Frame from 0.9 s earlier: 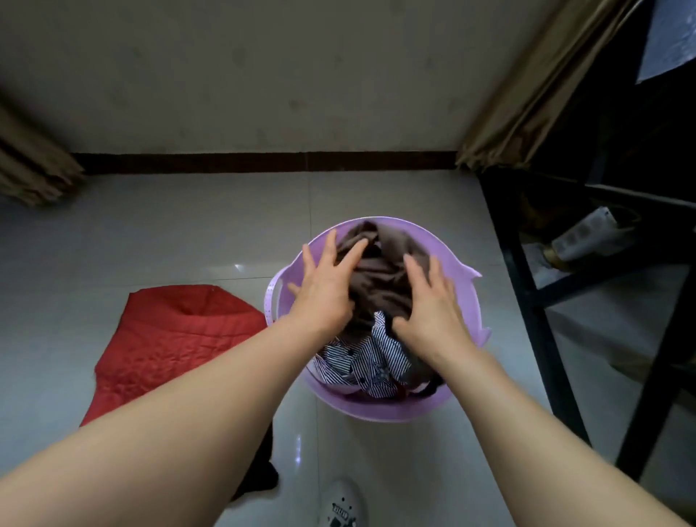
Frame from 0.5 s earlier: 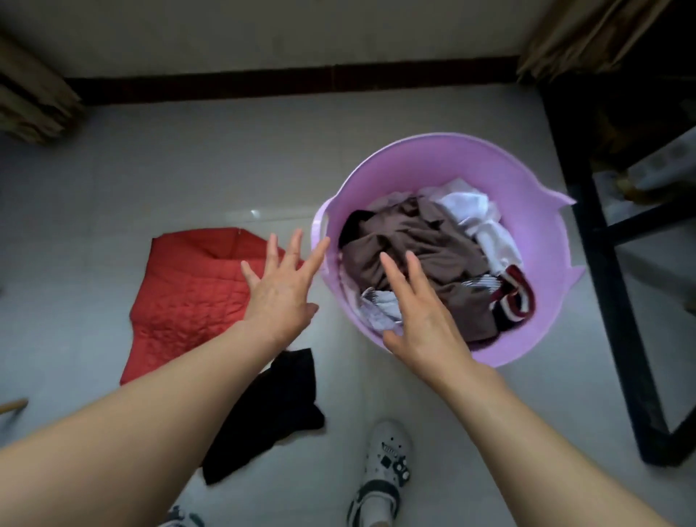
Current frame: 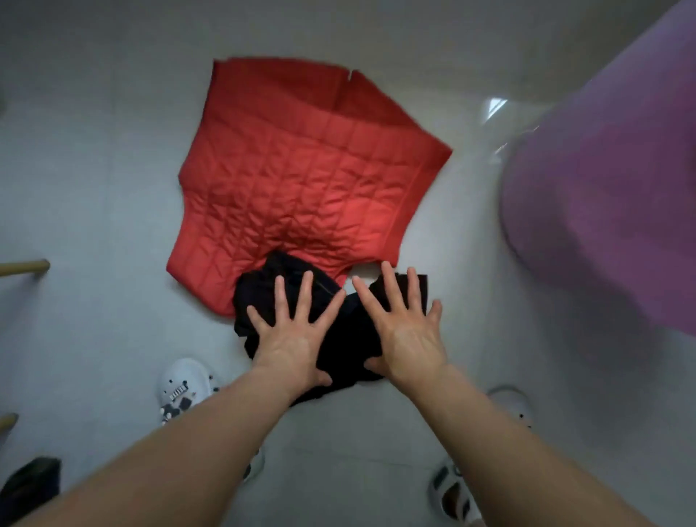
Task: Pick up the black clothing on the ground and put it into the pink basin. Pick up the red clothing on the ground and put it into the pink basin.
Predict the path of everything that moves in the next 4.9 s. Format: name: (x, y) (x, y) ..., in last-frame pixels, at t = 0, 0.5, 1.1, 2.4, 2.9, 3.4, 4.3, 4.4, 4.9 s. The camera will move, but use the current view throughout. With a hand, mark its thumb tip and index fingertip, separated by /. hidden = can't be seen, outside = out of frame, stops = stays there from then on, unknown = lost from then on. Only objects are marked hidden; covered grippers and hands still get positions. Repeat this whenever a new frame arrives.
black garment: (337, 331) (326, 333) (349, 264) outside stops
red quilted vest: (299, 179) (299, 179) (299, 179) (299, 179) (299, 179) (371, 177) (404, 178) (424, 156) hidden
left hand: (334, 375)/(340, 285) (307, 332)/(341, 294) (338, 279)/(363, 229) unknown
right hand: (368, 362)/(360, 274) (373, 332)/(359, 310) (443, 315)/(428, 301) unknown

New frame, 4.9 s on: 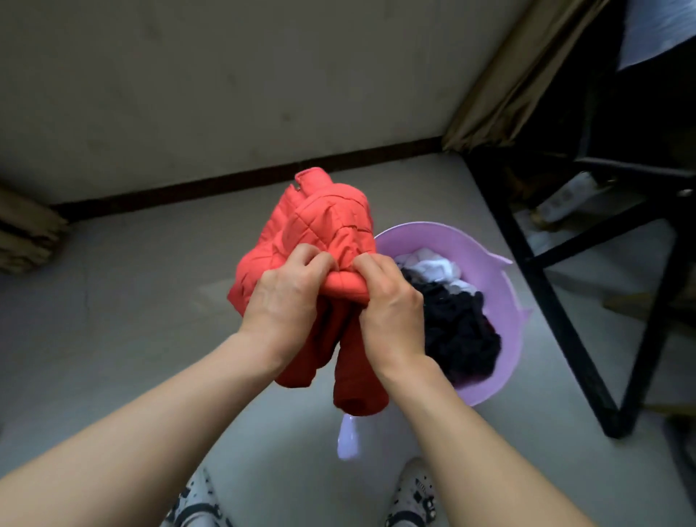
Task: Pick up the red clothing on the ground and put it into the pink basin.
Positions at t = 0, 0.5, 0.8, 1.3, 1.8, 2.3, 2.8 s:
red quilted vest: (324, 277) (471, 262) (423, 289) (410, 327) stops
pink plastic basin: (446, 313) (446, 313) (446, 313) (446, 313) (446, 313) (470, 301) (564, 328)
left hand: (326, 284)/(336, 270) (539, 281)/(563, 260) (463, 310)/(471, 279) (404, 296)/(391, 249) (346, 322)/(362, 280) (356, 303)/(373, 285) (533, 261)/(528, 261)
right hand: (367, 288)/(349, 270) (600, 287)/(581, 256) (497, 317)/(486, 277) (512, 291)/(496, 249) (506, 292)/(487, 273) (541, 311)/(529, 304) (612, 400)/(605, 392)

